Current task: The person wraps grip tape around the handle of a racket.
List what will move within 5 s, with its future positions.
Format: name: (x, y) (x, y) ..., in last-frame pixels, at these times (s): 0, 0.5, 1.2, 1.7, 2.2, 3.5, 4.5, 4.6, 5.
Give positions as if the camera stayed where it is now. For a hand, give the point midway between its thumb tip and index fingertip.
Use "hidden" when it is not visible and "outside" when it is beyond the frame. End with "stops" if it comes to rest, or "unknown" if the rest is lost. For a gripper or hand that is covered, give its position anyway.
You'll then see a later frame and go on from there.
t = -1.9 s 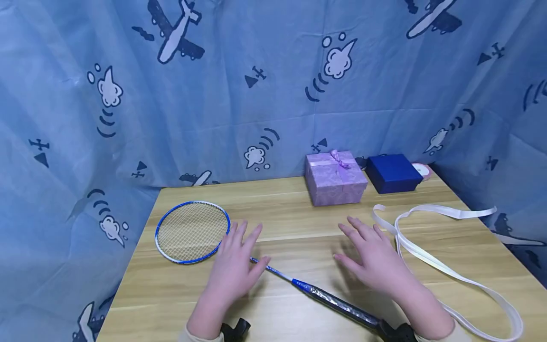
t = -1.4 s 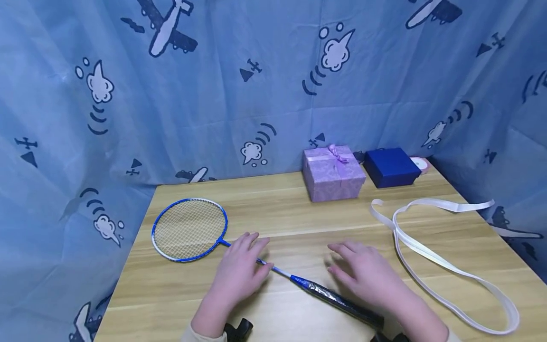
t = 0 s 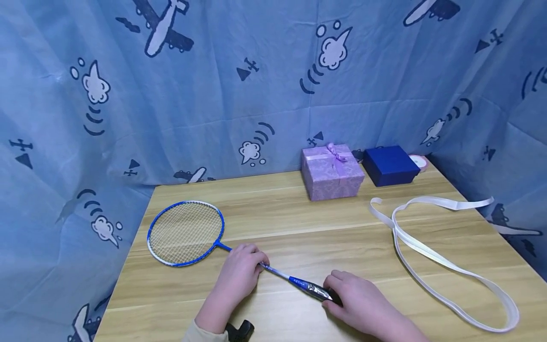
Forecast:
blue badminton racket: (261, 263) (261, 254) (245, 225) (234, 196) (232, 161) (239, 130) (254, 108) (257, 104) (272, 100)
left hand: (274, 264) (269, 255) (253, 225) (247, 203) (263, 204) (298, 200) (296, 186) (298, 185) (304, 195)
right hand: (332, 297) (331, 289) (324, 276) (325, 265) (329, 255) (312, 245) (301, 242) (301, 241) (305, 244)

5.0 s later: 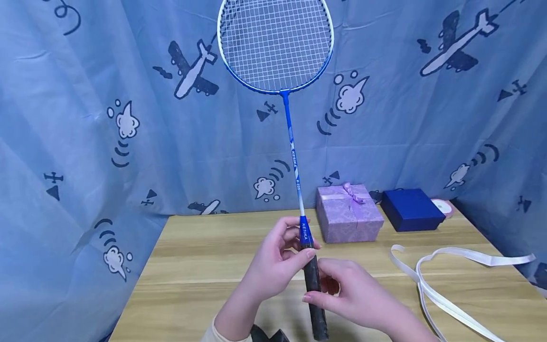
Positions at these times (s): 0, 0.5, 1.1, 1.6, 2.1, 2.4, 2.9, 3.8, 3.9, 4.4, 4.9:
blue badminton racket: (292, 144) (291, 148) (291, 146) (289, 145) (289, 144) (290, 145) (297, 145) (305, 150) (304, 150) (312, 152) (312, 150)
white grip tape strip: (453, 310) (453, 310) (453, 310) (453, 310) (429, 260) (411, 224) (345, 196) (390, 231) (391, 233) (389, 236) (385, 237)
left hand: (321, 237) (321, 236) (319, 236) (317, 234) (316, 232) (317, 231) (319, 235) (328, 243) (328, 243) (331, 246) (332, 247)
right hand: (321, 293) (331, 282) (388, 249) (392, 252) unknown

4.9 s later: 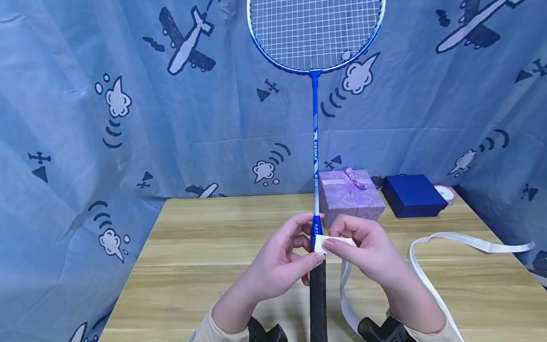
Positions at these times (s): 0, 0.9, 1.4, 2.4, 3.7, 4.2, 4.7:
blue badminton racket: (315, 135) (317, 136) (315, 136) (332, 128) (320, 132) stops
right hand: (337, 244) (336, 240) (328, 235) (331, 229) (329, 233) (337, 243) (341, 240)

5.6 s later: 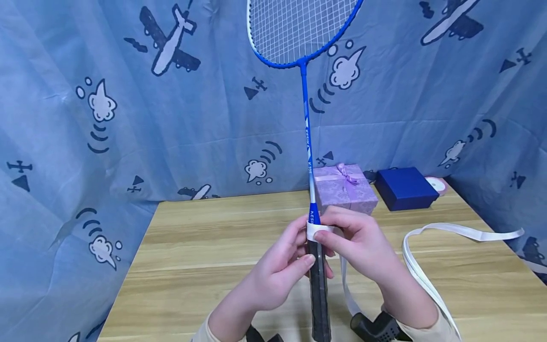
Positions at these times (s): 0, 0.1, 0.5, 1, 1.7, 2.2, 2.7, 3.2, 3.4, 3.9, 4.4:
blue badminton racket: (307, 124) (307, 124) (310, 126) (314, 125) (321, 132) (314, 127) (318, 127) (308, 125) (307, 124) (309, 122) (311, 120)
left hand: (326, 235) (327, 236) (331, 237) (326, 237) (332, 245) (333, 245) (335, 246) (332, 240) (330, 241) (331, 240) (329, 246)
right hand: (324, 233) (323, 234) (319, 234) (328, 237) (334, 235) (335, 233) (335, 233) (328, 237) (327, 242) (324, 235) (327, 233)

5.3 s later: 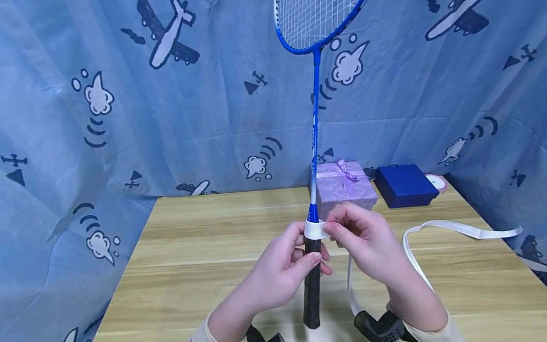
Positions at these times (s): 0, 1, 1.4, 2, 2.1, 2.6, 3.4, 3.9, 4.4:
blue badminton racket: (315, 120) (314, 114) (331, 113) (335, 109) (330, 108) (325, 108) (302, 113) (313, 111) (309, 115)
left hand: (331, 245) (336, 250) (340, 252) (330, 241) (329, 240) (331, 241) (334, 247) (336, 255) (341, 256)
right hand: (336, 227) (327, 233) (327, 232) (328, 225) (328, 226) (334, 226) (327, 232) (325, 238) (328, 240)

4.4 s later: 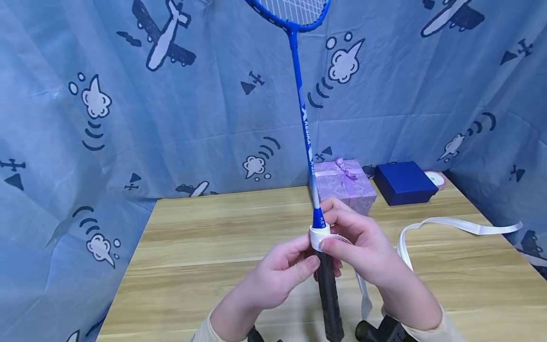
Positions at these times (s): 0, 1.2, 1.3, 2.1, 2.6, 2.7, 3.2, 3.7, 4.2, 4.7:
blue badminton racket: (304, 114) (319, 102) (318, 102) (314, 104) (307, 103) (308, 103) (313, 107) (327, 102) (312, 104) (299, 106)
left hand: (339, 254) (327, 239) (327, 239) (328, 239) (331, 244) (332, 246) (334, 250) (331, 243) stops
right hand: (325, 239) (333, 231) (333, 231) (335, 228) (327, 225) (326, 228) (326, 231) (324, 226) (330, 231) (332, 229)

